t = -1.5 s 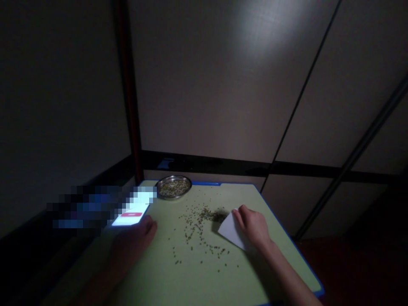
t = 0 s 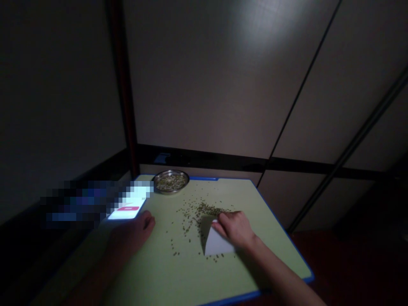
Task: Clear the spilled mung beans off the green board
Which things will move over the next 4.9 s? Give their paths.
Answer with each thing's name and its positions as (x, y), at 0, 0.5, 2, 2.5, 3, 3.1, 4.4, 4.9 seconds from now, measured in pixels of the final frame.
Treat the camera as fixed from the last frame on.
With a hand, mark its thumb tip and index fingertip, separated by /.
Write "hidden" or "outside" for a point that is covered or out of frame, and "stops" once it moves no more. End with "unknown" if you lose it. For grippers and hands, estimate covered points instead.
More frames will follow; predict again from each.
white scraper card: (217, 241) (220, 241) (226, 233) (226, 238) stops
right hand: (213, 224)/(221, 225) (219, 221)/(226, 225) (235, 244)/(230, 240) unknown

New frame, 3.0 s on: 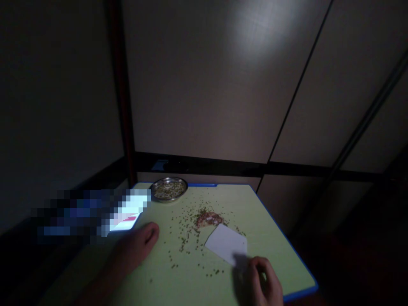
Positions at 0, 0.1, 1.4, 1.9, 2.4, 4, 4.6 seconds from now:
white scraper card: (227, 245) (227, 245) (227, 245) (227, 245) (227, 245) (248, 201) (254, 208)
clear plastic protractor with red markings: (209, 220) (209, 220) (202, 223) (202, 219) (190, 235) (150, 229) (123, 222)
right hand: (252, 264)/(249, 268) (249, 258)/(246, 260) (208, 229)/(206, 220) (208, 219)/(209, 220) (197, 238)/(190, 236) (256, 200)/(255, 198) (234, 205)/(232, 205)

